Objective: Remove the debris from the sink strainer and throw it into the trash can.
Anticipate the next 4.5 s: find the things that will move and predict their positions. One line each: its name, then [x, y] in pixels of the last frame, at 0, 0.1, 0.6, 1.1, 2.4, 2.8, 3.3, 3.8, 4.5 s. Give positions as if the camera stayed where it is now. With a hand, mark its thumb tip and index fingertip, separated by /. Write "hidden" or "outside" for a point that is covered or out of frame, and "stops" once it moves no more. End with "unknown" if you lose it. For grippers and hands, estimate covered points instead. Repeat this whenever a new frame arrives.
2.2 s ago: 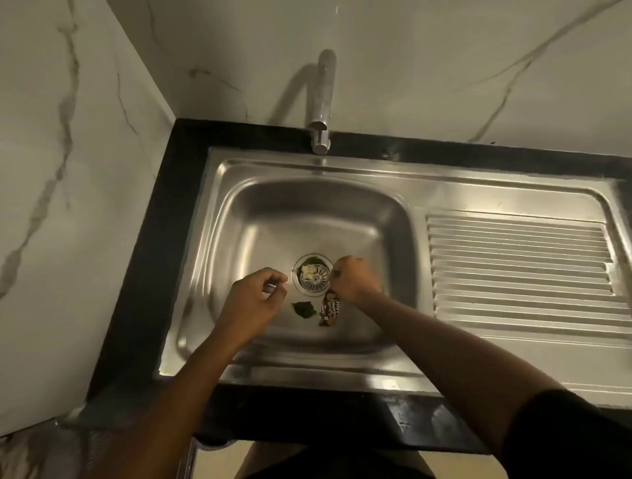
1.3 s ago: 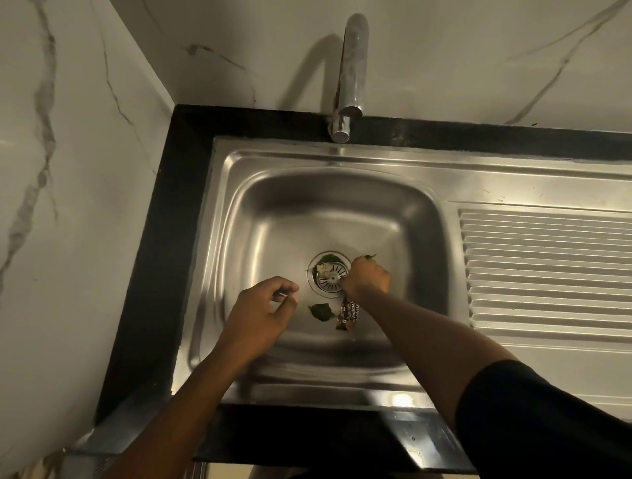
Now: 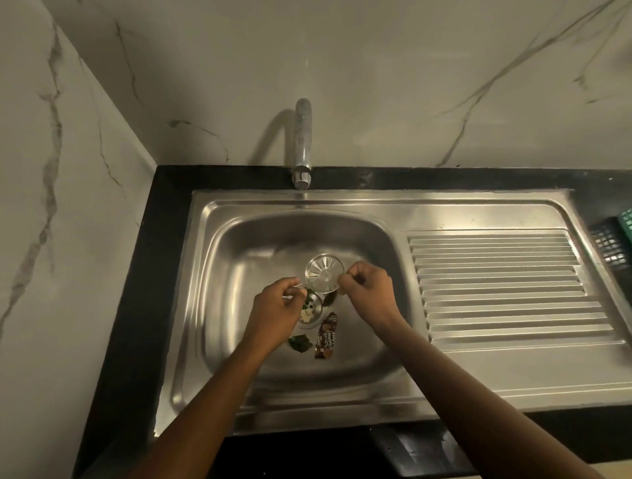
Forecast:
round metal sink strainer: [324, 273] [332, 259] [368, 192] [369, 181] stops
white scraps with green leaf: [308, 312] [308, 312] [308, 312] [308, 312] [311, 306] [308, 306] [304, 306] [283, 306] [277, 316]
brown candy wrapper with leaves: [326, 337] [326, 337] [326, 337] [326, 337] [326, 337] [326, 337] [322, 337] [298, 353] [322, 322]
left hand: [302, 287]/[300, 277] [311, 280]/[310, 270] [336, 244]/[338, 242] [332, 242]/[335, 239] [305, 313]/[310, 295] [311, 311]/[314, 301] [298, 306]/[302, 302] [281, 309]/[283, 305] [279, 321]/[279, 316]
right hand: [343, 279]/[346, 288] [349, 267]/[352, 277] [380, 201]/[381, 210] [378, 191]/[382, 195] [327, 320]/[324, 300] [328, 331]/[324, 309] [328, 324]/[321, 319] [303, 341]/[288, 324] [330, 316]/[328, 314]

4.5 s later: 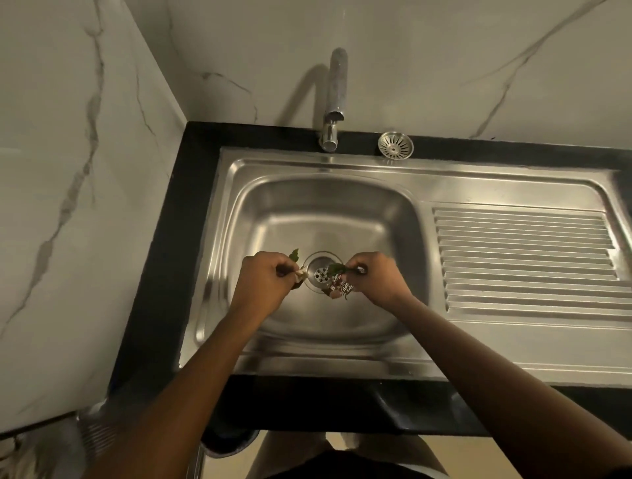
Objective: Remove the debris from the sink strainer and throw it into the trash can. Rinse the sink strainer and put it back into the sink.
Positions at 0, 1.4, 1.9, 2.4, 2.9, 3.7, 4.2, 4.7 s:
white scraps with green leaf: [298, 270] outside outside [199, 463] [207, 444] hidden hidden hidden
brown candy wrapper with leaves: [340, 283] [200, 467] [226, 443] [247, 405] stops
left hand: [300, 276]/[299, 271] outside outside [199, 468]/[198, 468] [210, 458]/[204, 451] outside outside [210, 452]/[203, 439]
right hand: [348, 278]/[347, 276] outside outside/[194, 476] [221, 429]/[220, 427] [222, 427]/[225, 418] outside outside [267, 422]/[260, 417]

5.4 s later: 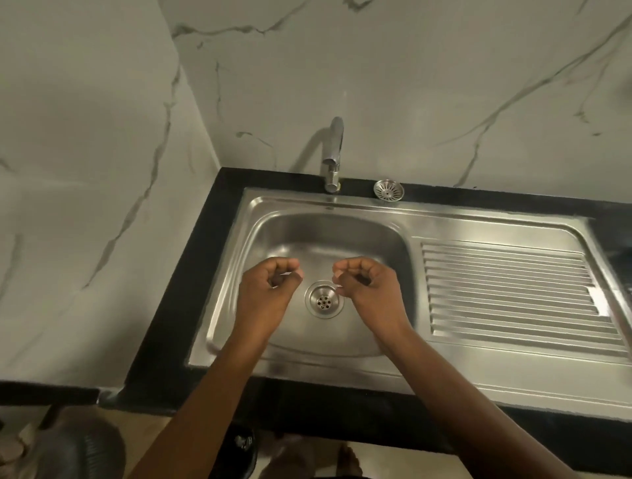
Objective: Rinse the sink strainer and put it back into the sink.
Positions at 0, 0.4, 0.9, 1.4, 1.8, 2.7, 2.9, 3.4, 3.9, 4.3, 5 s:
round metal sink strainer: [388, 191] [388, 191] [388, 191] [388, 191] [388, 191] [381, 195] [364, 212] [334, 231] [313, 229] [320, 224] [326, 217]
left hand: [300, 272]/[299, 263] [313, 214]/[311, 209] [342, 175]/[334, 185] [330, 177]/[325, 191] [308, 217]/[310, 209] [312, 239]/[313, 231] [309, 230]/[309, 221] [316, 227]/[319, 230] [300, 231]/[299, 228] [305, 228]/[307, 227] [313, 223]/[309, 217]
right hand: [340, 276]/[336, 269] [340, 246]/[336, 242] [351, 233]/[348, 228] [356, 235]/[352, 231] [381, 212]/[379, 210] [387, 208]/[391, 209] [378, 217]/[379, 219] [348, 227]/[349, 230] [334, 222]/[328, 223] [338, 214]/[331, 212] [346, 219]/[342, 215]

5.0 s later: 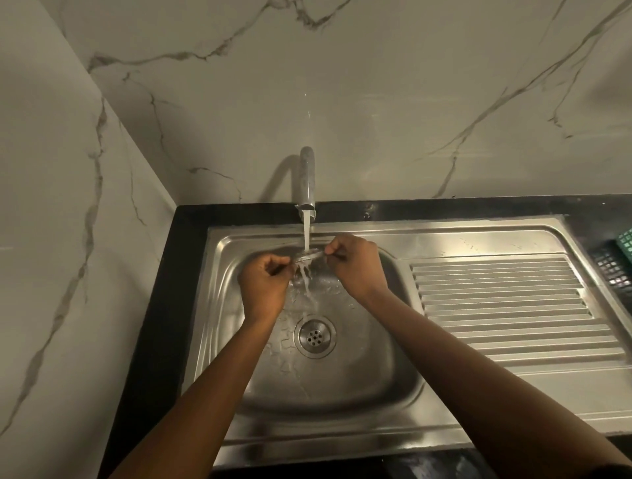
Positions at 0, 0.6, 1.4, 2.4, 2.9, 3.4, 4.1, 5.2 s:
round metal sink strainer: [308, 258] [297, 259] [324, 264] [316, 256] [322, 272] [327, 287] [338, 279] [317, 323]
left hand: [294, 267]/[289, 261] [283, 270]/[278, 264] [305, 261]/[306, 252] [295, 257]/[296, 248] [294, 266]/[295, 259] [295, 233]/[291, 217] [299, 244]/[305, 217] [298, 325]/[297, 321]
right hand: [331, 258]/[326, 256] [320, 253]/[313, 251] [344, 263]/[339, 257] [338, 257]/[338, 253] [343, 273]/[341, 271] [350, 287]/[345, 288] [359, 280]/[356, 280] [340, 327]/[334, 321]

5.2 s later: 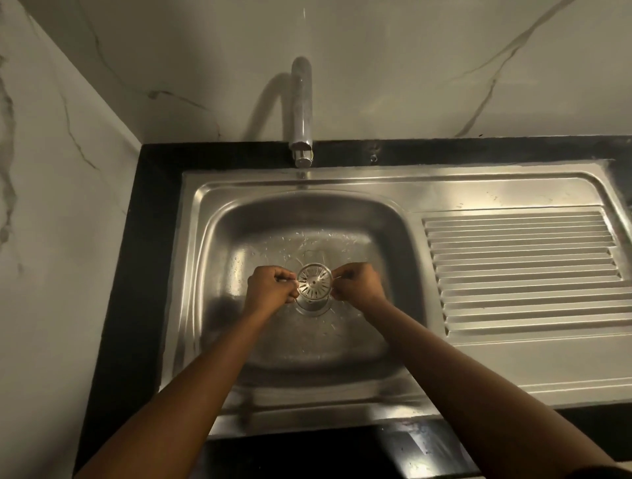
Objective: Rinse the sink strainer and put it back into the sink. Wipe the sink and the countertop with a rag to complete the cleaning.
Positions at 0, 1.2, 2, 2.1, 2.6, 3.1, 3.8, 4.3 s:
round metal sink strainer: [314, 282] [311, 293] [319, 295] stops
left hand: [292, 285]/[292, 280] [292, 298]/[297, 295] [339, 313]/[342, 313] [360, 316]/[364, 315] outside outside outside outside
right hand: [339, 287]/[333, 281] [334, 287]/[325, 285] [363, 324]/[357, 314] [389, 333]/[381, 330] outside outside outside outside

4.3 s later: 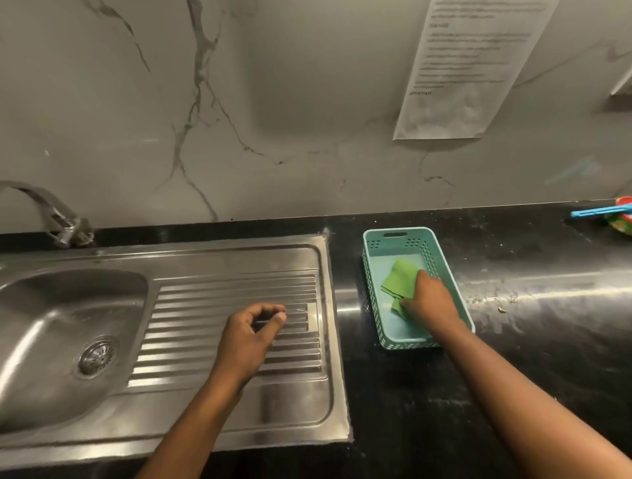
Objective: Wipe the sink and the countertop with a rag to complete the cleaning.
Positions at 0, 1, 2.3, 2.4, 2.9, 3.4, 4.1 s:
green rag: [402, 283] [303, 250] [298, 293] [302, 295] [307, 300] [289, 306] [240, 320]
left hand: [280, 315]/[285, 310] [237, 318]/[240, 311] [213, 322]/[217, 315] [210, 323]/[214, 317] [193, 316]/[198, 312] [157, 315]/[162, 312] [119, 319]/[126, 314]
right hand: [411, 301]/[418, 290] [306, 260]/[303, 243] [304, 286]/[295, 277] [306, 291]/[304, 274] [305, 322]/[309, 297] [276, 319]/[288, 305] [240, 350]/[245, 319]

